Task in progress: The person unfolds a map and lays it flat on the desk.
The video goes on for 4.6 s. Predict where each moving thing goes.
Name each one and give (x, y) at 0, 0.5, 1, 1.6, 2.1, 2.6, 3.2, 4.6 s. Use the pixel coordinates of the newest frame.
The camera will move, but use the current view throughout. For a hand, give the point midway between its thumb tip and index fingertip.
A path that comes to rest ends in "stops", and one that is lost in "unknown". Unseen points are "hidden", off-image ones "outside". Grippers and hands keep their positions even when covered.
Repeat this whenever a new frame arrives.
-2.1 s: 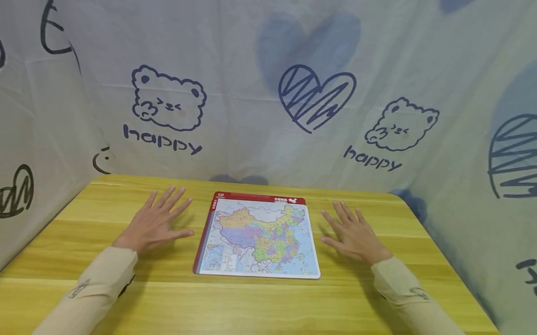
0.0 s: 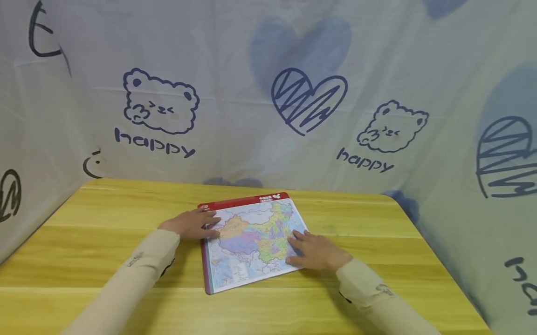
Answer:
colorful folding map with red border: (253, 240) (253, 242) (252, 242) (253, 242) (252, 242) (250, 235) (241, 229) (240, 229)
left hand: (221, 226) (212, 245) (210, 263) (217, 246) (231, 216) (223, 220) (207, 224) (204, 247)
right hand: (285, 245) (285, 233) (279, 224) (277, 227) (280, 252) (282, 237) (270, 225) (245, 259)

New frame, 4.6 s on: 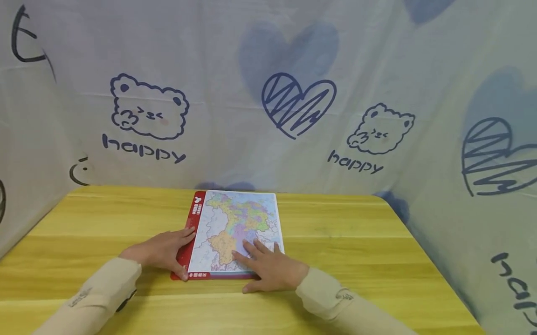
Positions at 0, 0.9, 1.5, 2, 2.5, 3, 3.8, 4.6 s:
colorful folding map with red border: (232, 234) (232, 235) (233, 234) (238, 232) (245, 226) (252, 223) (258, 222) (268, 213)
left hand: (196, 252) (195, 253) (195, 252) (195, 252) (194, 252) (195, 249) (181, 248) (160, 250)
right hand: (238, 264) (240, 263) (246, 257) (250, 248) (266, 233) (287, 216) (317, 199) (349, 211)

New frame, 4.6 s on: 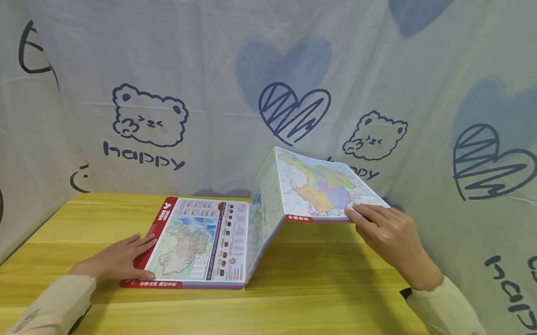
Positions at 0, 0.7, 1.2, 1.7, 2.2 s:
colorful folding map with red border: (265, 217) (270, 223) (269, 229) (268, 234) (267, 237)
left hand: (159, 255) (147, 252) (141, 252) stops
right hand: (344, 214) (365, 223) (369, 233) (365, 245) (363, 258)

